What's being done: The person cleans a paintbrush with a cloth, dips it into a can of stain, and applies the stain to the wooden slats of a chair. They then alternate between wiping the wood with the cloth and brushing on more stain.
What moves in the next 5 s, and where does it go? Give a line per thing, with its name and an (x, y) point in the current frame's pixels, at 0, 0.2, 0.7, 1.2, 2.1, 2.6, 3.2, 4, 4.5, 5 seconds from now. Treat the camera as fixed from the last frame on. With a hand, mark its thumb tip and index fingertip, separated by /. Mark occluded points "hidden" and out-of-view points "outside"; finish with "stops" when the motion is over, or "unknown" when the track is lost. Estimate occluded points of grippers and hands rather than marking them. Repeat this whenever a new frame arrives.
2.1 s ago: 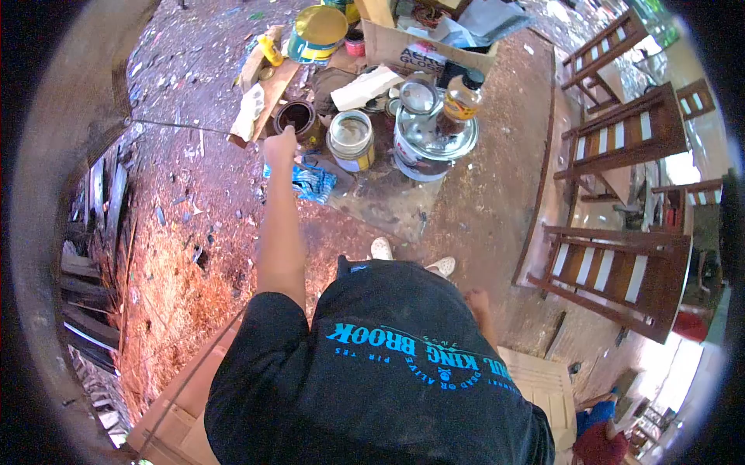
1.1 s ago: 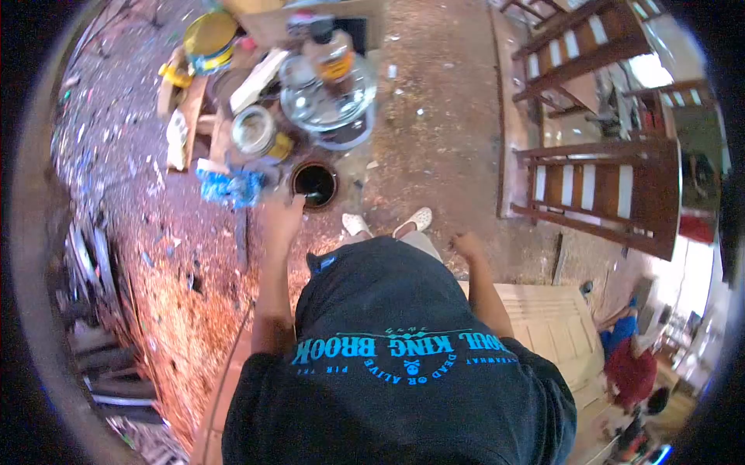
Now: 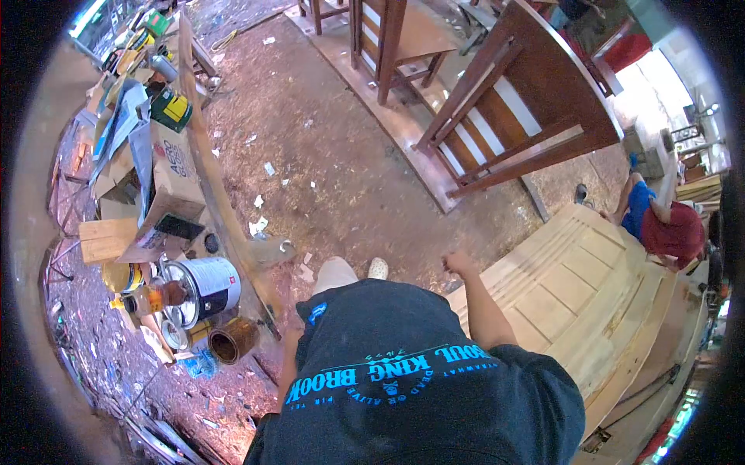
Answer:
yellow-handled paintbrush: hidden hidden hidden hidden hidden hidden hidden (151, 51) (152, 22) (161, 14)
left hand: (301, 326)/(300, 329) (303, 298)/(301, 301) (278, 180)/(277, 185) (251, 111)/(254, 110) (237, 89)/(239, 95) (193, 48)/(197, 50) (257, 55)/(258, 60) (251, 47)/(255, 49) (150, 23)/(149, 27) (164, 20)/(167, 20)
right hand: (442, 254)/(442, 262) (426, 244)/(428, 248) (427, 192)/(432, 195) (363, 94)/(367, 99) (243, 14)/(246, 16) (217, 17)/(222, 18) (187, 19)/(192, 19) (153, 46)/(154, 47) (152, 14)/(154, 14) (161, 12)/(160, 15)

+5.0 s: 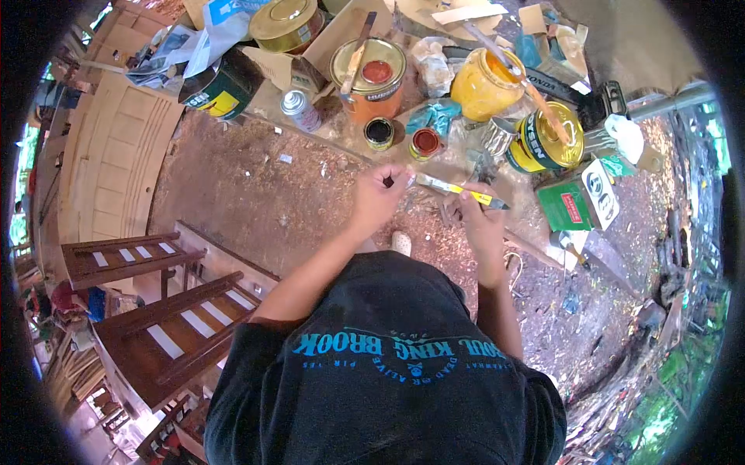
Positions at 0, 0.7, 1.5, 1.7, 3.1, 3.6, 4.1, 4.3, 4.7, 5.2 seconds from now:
yellow-handled paintbrush: (456, 191) (516, 260) (492, 187) (393, 190) (161, 268) (161, 268) (157, 252) (155, 247) (159, 253) (160, 253)
teal cloth rag: (433, 116) (450, 115) (448, 200) (380, 230) (185, 282) (174, 289) (174, 267) (182, 281) (176, 267) (181, 277)
left hand: (408, 177)/(405, 183) (439, 106)/(433, 103) (442, 184)/(442, 179) (359, 211)/(363, 199) (171, 288)/(175, 284) (161, 293)/(165, 287) (165, 275)/(169, 269) (158, 288)/(166, 276) (177, 276)/(176, 266) (185, 287)/(182, 278)
right hand: (461, 193)/(459, 186) (509, 249)/(508, 250) (506, 182)/(499, 181) (384, 194)/(383, 191) (157, 266)/(161, 267) (157, 266)/(160, 266) (153, 247)/(156, 247) (151, 240)/(154, 241) (155, 251)/(158, 253) (156, 249)/(157, 249)

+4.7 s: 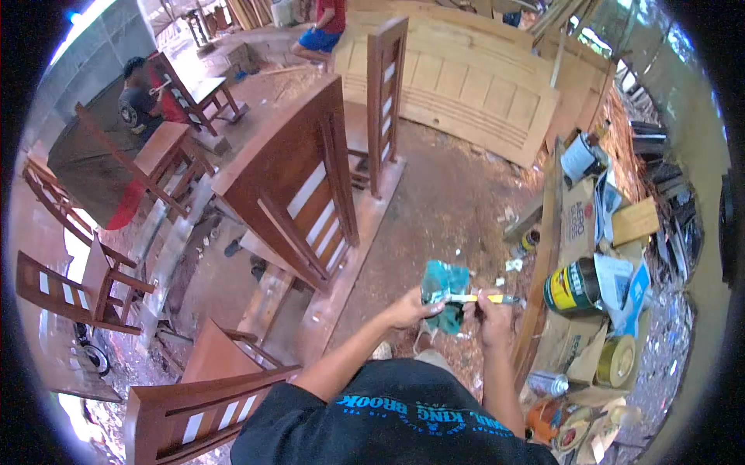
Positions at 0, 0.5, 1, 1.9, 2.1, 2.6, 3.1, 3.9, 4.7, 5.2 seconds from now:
yellow-handled paintbrush: (480, 299) (475, 293) (461, 285) (468, 287) (453, 302) (447, 302) (442, 305) (466, 290) (464, 291) (465, 301)
teal cloth rag: (445, 294) (426, 289) (429, 303) (428, 294) (424, 290) (415, 292) (414, 290) (423, 281) (427, 287) (432, 292)
left hand: (443, 308)/(448, 297) (421, 305)/(427, 294) (429, 293)/(432, 290) (424, 290)/(430, 285) (419, 284)/(422, 279) (406, 288)/(409, 280) (410, 285)/(413, 279) (413, 285)/(418, 277) (421, 284)/(425, 277) (424, 292)/(430, 277)
right hand: (483, 294)/(478, 294) (481, 289)/(479, 288) (464, 284)/(460, 283) (467, 286)/(467, 283) (450, 295)/(451, 294) (440, 300)/(442, 297) (438, 299)/(439, 297) (460, 289)/(463, 283) (466, 289)/(463, 285) (459, 301)/(459, 297)

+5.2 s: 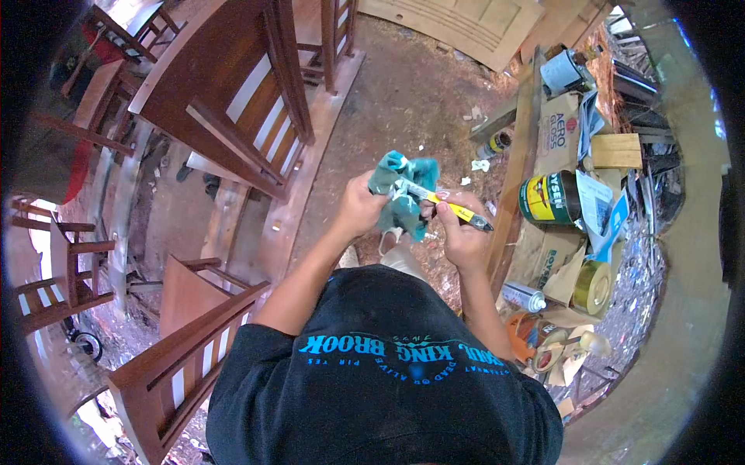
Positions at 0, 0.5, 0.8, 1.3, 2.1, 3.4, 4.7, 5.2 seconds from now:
yellow-handled paintbrush: (446, 206) (440, 204) (449, 193) (441, 185) (438, 202) (426, 217) (422, 214) (430, 207)
teal cloth rag: (403, 193) (397, 188) (398, 177) (396, 186) (390, 194) (382, 202) (371, 200) (377, 199)
left hand: (394, 193)/(399, 175) (385, 171)/(394, 169) (386, 181)/(394, 167) (384, 181)/(393, 171) (380, 179)/(388, 174) (375, 200)/(383, 188) (361, 202)/(367, 190) (365, 194)/(371, 182)
right hand: (439, 205)/(438, 200) (438, 204)/(439, 198) (452, 195)/(451, 187) (450, 186)/(447, 178) (441, 203)/(440, 194) (427, 220)/(429, 211) (421, 213)/(420, 207) (432, 207)/(430, 200)

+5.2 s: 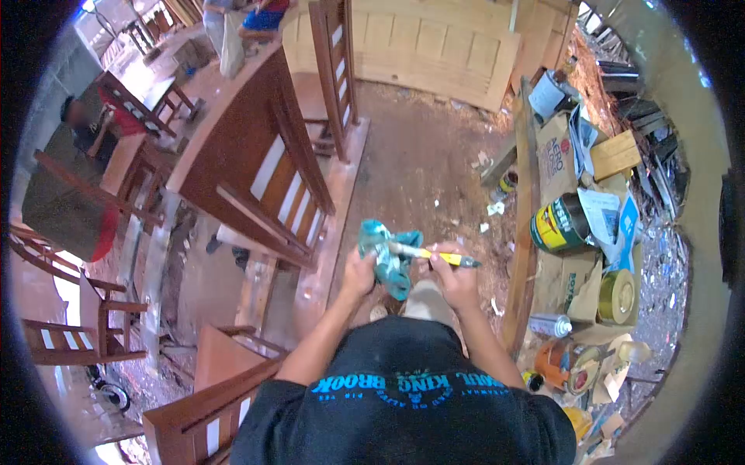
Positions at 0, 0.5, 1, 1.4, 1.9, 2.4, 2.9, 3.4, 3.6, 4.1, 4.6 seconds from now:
yellow-handled paintbrush: (433, 256) (429, 243) (425, 250) (418, 260) (422, 258) (426, 254) (436, 242) (459, 216) (460, 203) (460, 177) (479, 171)
teal cloth rag: (390, 257) (381, 246) (380, 245) (384, 253) (378, 255) (383, 255) (389, 248) (416, 231) (417, 226) (413, 213) (428, 186)
left hand: (378, 254)/(382, 242) (375, 243)/(378, 232) (373, 248)/(379, 236) (380, 253)/(382, 246) (368, 250)/(372, 241) (376, 251)/(380, 239) (382, 249)/(385, 236) (418, 235)/(422, 225) (415, 222)/(420, 214) (406, 205)/(409, 196) (422, 188)/(418, 174)
right hand: (435, 256)/(433, 250) (439, 244)/(436, 239) (423, 251)/(420, 245) (408, 258)/(414, 255) (413, 259)/(416, 255) (422, 255)/(424, 252) (443, 245)/(446, 237) (452, 217)/(453, 212) (454, 203)/(454, 200) (455, 179)/(456, 175) (481, 170)/(482, 168)

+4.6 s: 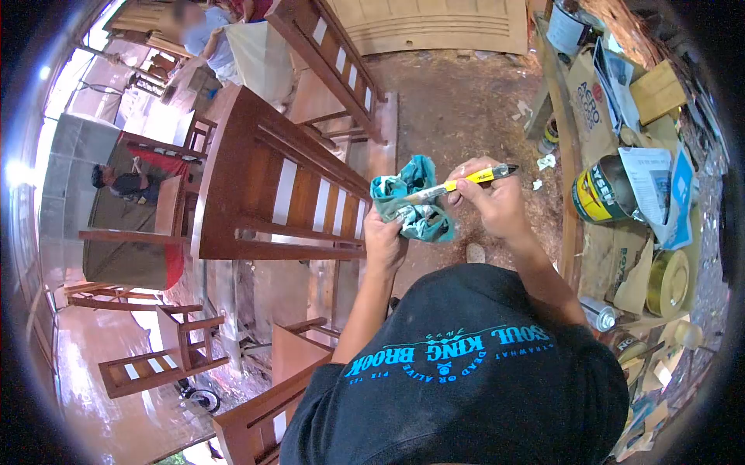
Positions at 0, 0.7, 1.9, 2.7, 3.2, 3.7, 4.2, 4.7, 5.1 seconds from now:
yellow-handled paintbrush: (458, 184) (481, 191) (483, 190) (476, 180) (480, 181) (484, 173) (482, 175) (499, 155) (513, 130)
teal cloth rag: (412, 202) (428, 214) (431, 209) (427, 205) (429, 203) (427, 195) (435, 200) (448, 180) (471, 145)
left hand: (402, 209)/(400, 189) (416, 204)/(421, 194) (421, 199)/(424, 188) (415, 192)/(421, 184) (422, 198)/(425, 186) (419, 199)/(420, 180) (422, 189)/(426, 180) (437, 169)/(443, 161) (456, 132)/(462, 130)
right hand: (459, 181)/(461, 178) (480, 191)/(481, 187) (481, 190)/(482, 184) (474, 180)/(474, 173) (479, 180)/(479, 172) (494, 170)/(493, 163) (486, 171)/(485, 167) (496, 152)/(494, 150) (512, 131)/(511, 129)

